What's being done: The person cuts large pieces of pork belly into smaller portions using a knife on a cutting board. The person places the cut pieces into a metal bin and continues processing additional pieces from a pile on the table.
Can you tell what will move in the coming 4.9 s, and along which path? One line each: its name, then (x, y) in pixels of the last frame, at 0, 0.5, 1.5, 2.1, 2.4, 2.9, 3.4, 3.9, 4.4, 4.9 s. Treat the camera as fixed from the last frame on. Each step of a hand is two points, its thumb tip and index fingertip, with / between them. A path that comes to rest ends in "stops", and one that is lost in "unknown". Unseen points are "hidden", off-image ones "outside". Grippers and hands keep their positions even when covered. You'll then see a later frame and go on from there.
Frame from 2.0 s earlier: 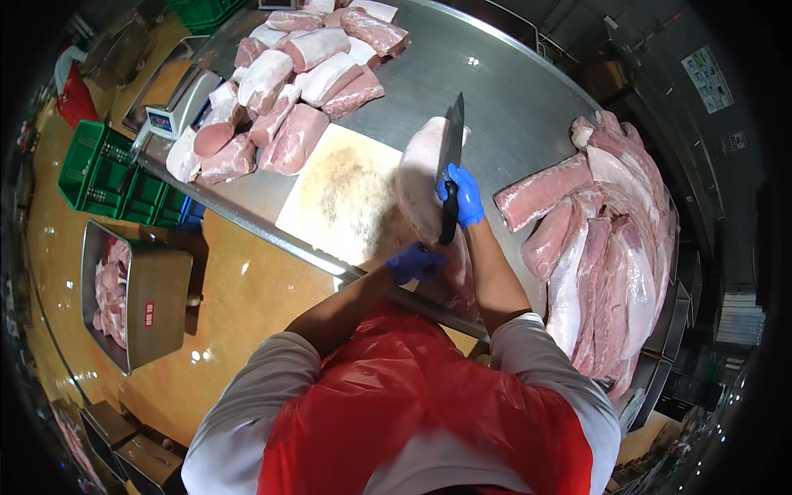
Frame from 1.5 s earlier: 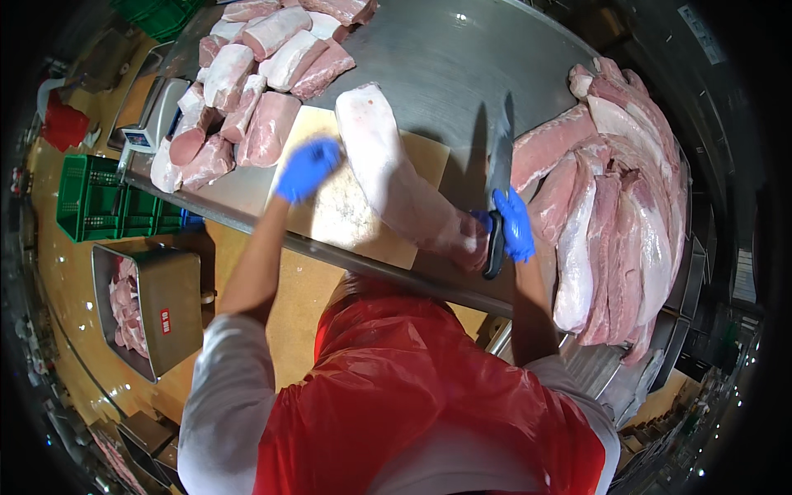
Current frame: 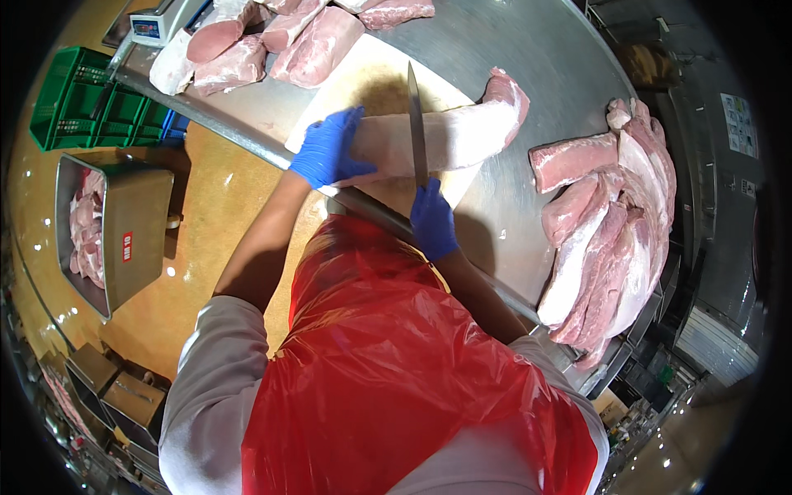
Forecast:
large butcher knife: (417, 134) (414, 124) (451, 241) (387, 121) (462, 140) (499, 188) (500, 188) (422, 121) (446, 161) (446, 177)
pork loin with tapered pink end: (433, 139) (431, 140) (480, 130) (480, 130) (480, 130) (487, 127) (455, 118) (434, 117) (421, 125) (452, 103)
thick cut pork portion: hidden hidden (358, 108) (328, 122) (261, 21) (269, 8) stops
left hand: (363, 162)/(356, 106) (376, 176)/(369, 107) (367, 98)/(361, 82) (309, 94)/(337, 89) (261, 7)/(255, 6) (440, 149)/(440, 99) (414, 164)/(412, 100) (392, 174)/(362, 113) (389, 173)/(356, 113) (389, 152)/(361, 105)
right hand: (422, 199)/(423, 194) (414, 193)/(420, 180) (456, 277)/(460, 275) (393, 171)/(400, 162) (450, 188)/(455, 183) (487, 229)/(494, 227) (491, 230)/(500, 225) (448, 174)/(453, 168) (473, 202)/(476, 193) (469, 217)/(471, 211)

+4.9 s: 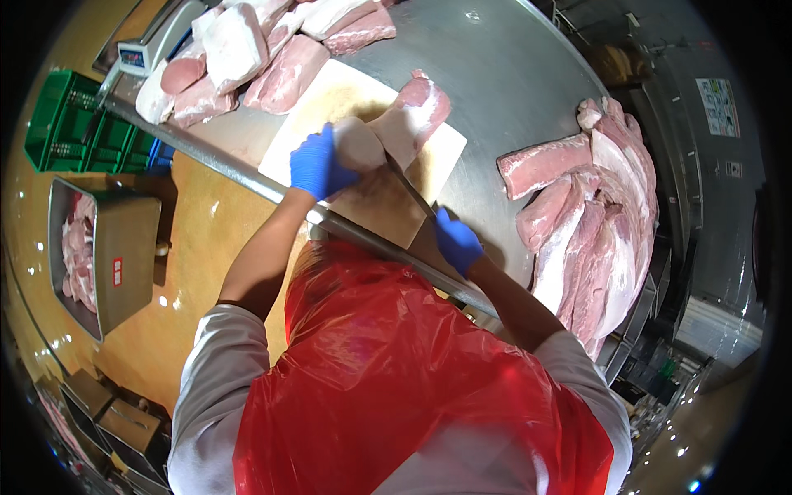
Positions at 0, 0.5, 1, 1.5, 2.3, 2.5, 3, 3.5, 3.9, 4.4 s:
large butcher knife: (413, 192) (457, 229) (468, 220) (466, 215) (435, 183) (443, 208) (438, 185) (447, 180) (452, 203) (440, 214)
pork loin with tapered pink end: (412, 118) (412, 118) (423, 109) (367, 132) outside outside outside outside outside outside
fat-capped cut pork portion: (351, 148) (274, 65) outside stops
left hand: (354, 171)/(326, 129) (238, 52)/(269, 42) (417, 149)/(402, 98) (362, 165)/(360, 144) outside outside outside outside outside outside
right hand: (439, 229)/(441, 222) (451, 273)/(459, 269) (459, 262)/(463, 259) (454, 255)/(458, 250) (414, 221)/(416, 228) (414, 241)/(416, 247) (411, 216)/(408, 224) (422, 211)/(419, 219) (420, 235)/(417, 242) (405, 242)/(408, 252)

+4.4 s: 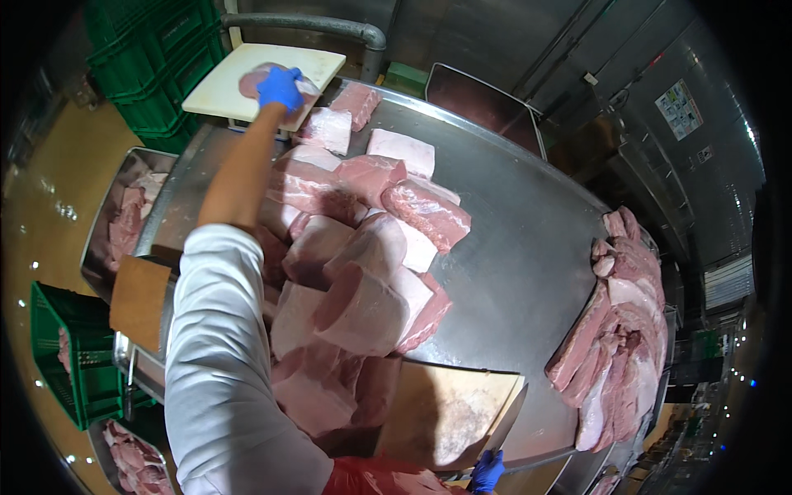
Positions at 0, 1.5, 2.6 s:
large butcher knife: (505, 422) (570, 464) (619, 444)
long fat-capped pork loin: (642, 381) (642, 381) (648, 400)
left hand: (310, 101)/(304, 80) (596, 357)/(604, 339) (635, 387)/(646, 368)
right hand: (485, 453)/(487, 456) (554, 476)/(550, 478) (606, 445)/(605, 444)

